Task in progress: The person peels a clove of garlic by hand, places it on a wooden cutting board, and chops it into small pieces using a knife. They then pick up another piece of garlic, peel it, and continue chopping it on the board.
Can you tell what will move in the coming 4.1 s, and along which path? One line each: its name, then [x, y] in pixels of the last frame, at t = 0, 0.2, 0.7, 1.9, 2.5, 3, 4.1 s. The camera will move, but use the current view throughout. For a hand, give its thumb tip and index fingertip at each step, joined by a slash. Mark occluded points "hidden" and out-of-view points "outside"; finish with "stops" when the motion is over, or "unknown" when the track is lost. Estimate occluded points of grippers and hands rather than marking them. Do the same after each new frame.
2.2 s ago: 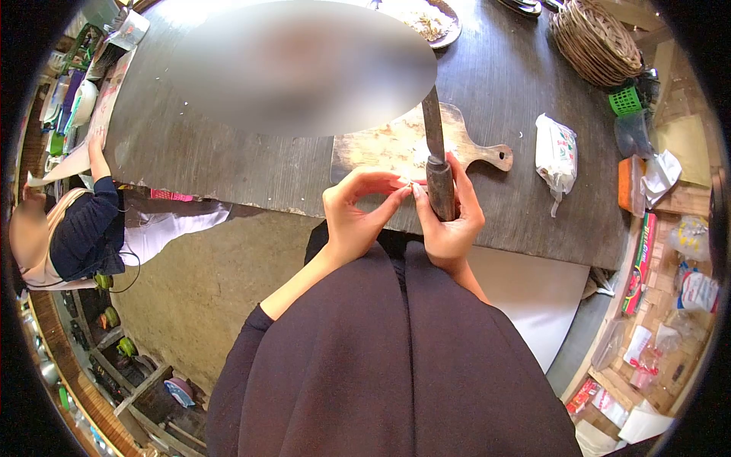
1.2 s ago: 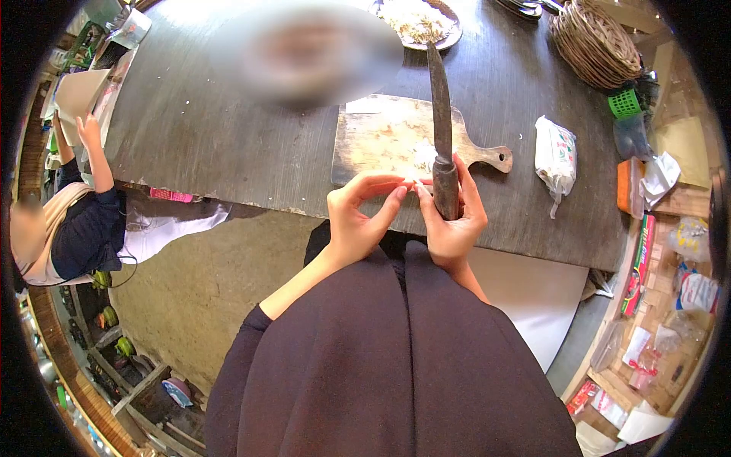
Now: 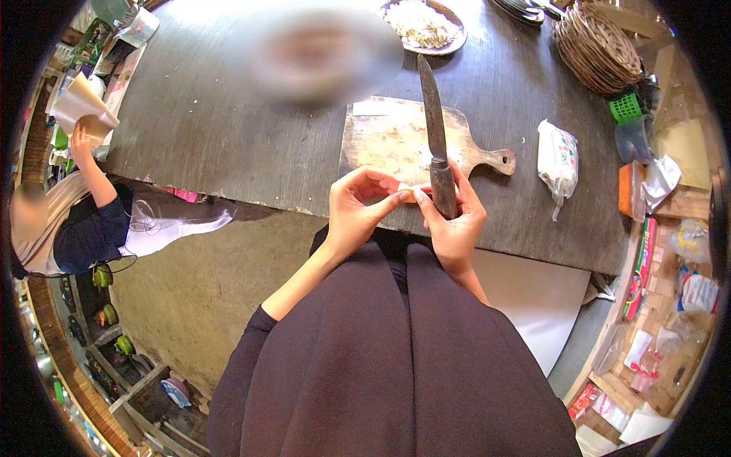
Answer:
knife with dark handle: [435, 137] [442, 139] [437, 140] [430, 141] [466, 160] [451, 193] [429, 206]
pale garlic piece: [409, 192] [410, 194] [409, 197] [408, 199] [401, 177] [398, 171] [406, 170]
left hand: [404, 195]/[396, 184] [405, 197]/[396, 186] [404, 198]/[398, 183] [409, 203]/[408, 187] [402, 179]/[399, 170] [406, 183]/[386, 172] [401, 182]/[403, 175]
right hand: [417, 196]/[440, 159] [418, 197]/[440, 160] [418, 200]/[439, 160] [419, 198]/[439, 158] [453, 207]/[471, 173] [464, 224]/[469, 196] [435, 246]/[436, 214]

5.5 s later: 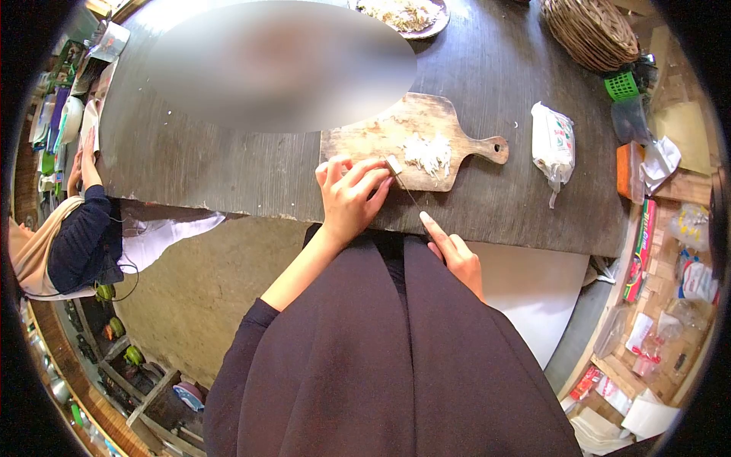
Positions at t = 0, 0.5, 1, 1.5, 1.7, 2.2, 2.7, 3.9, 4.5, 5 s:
knife with dark handle: [416, 205] [413, 204] [413, 203] [419, 181] [430, 182] [431, 204] [423, 191] [417, 204] [414, 204] [410, 204]
pale garlic piece: [394, 165] [394, 165] [394, 165] [394, 165] [394, 165] [396, 163] [386, 143] [385, 136] stops
right hand: [425, 247]/[424, 215] [422, 248]/[420, 217] [425, 245]/[423, 216] [437, 226]/[432, 195] [445, 226]/[443, 194] [453, 248]/[449, 220] [446, 229]/[435, 201] [432, 245]/[430, 216] [429, 247]/[427, 217] [421, 246]/[416, 215]

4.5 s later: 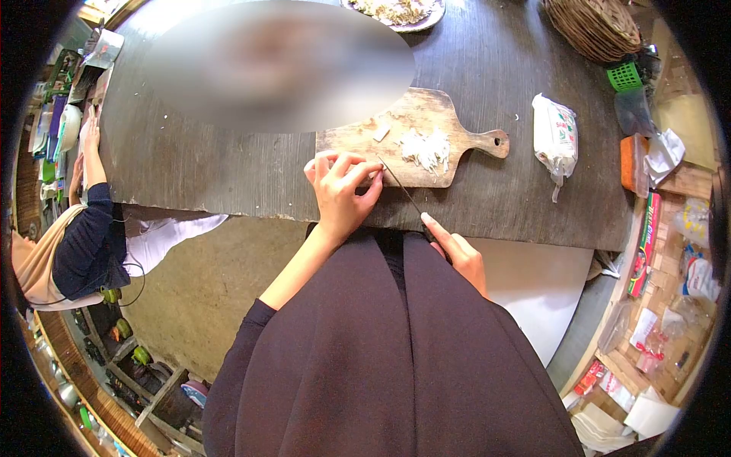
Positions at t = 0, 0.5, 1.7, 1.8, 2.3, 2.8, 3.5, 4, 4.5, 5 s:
right hand: [428, 245]/[425, 214] [420, 244]/[414, 212] [419, 242]/[411, 212] [418, 240]/[412, 212] [414, 240]/[408, 211] [415, 243]/[411, 215] [421, 244]/[413, 216] [415, 241]/[409, 213] stops

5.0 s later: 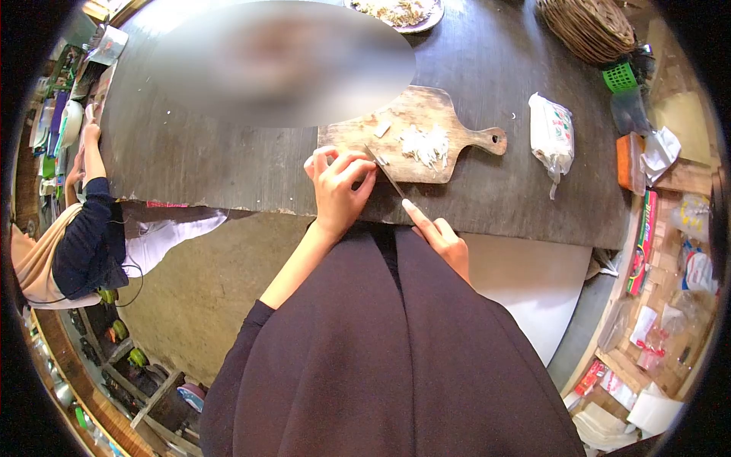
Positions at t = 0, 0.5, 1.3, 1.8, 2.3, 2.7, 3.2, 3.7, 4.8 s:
right hand: [416, 234]/[410, 204] [411, 235]/[407, 205] [409, 234]/[404, 204] [409, 233]/[404, 204] [411, 234]/[407, 203] [410, 238]/[406, 207] [418, 246]/[412, 219] [412, 243]/[404, 215] [409, 241]/[401, 215]

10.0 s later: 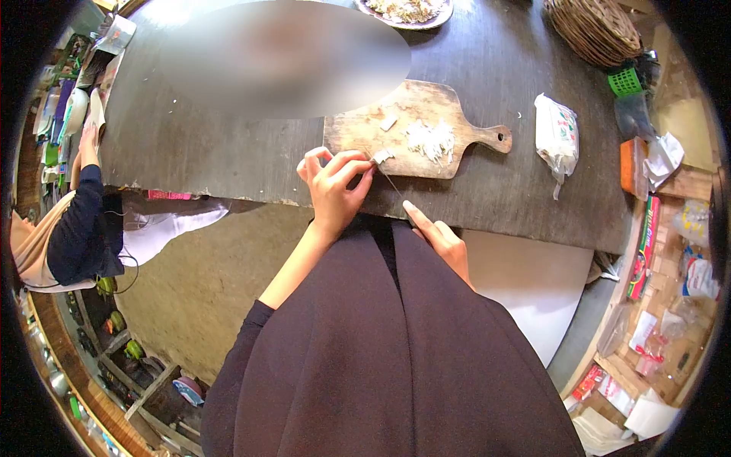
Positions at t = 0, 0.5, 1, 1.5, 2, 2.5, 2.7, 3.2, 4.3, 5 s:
knife with dark handle: [399, 192] [399, 192] [401, 196] [402, 196] [397, 192] [399, 196] [399, 195] [400, 195] [419, 186] [447, 174]
pale garlic piece: [373, 161] [373, 161] [373, 163] [374, 163] [372, 163] [373, 164] [373, 163] hidden [399, 148] hidden

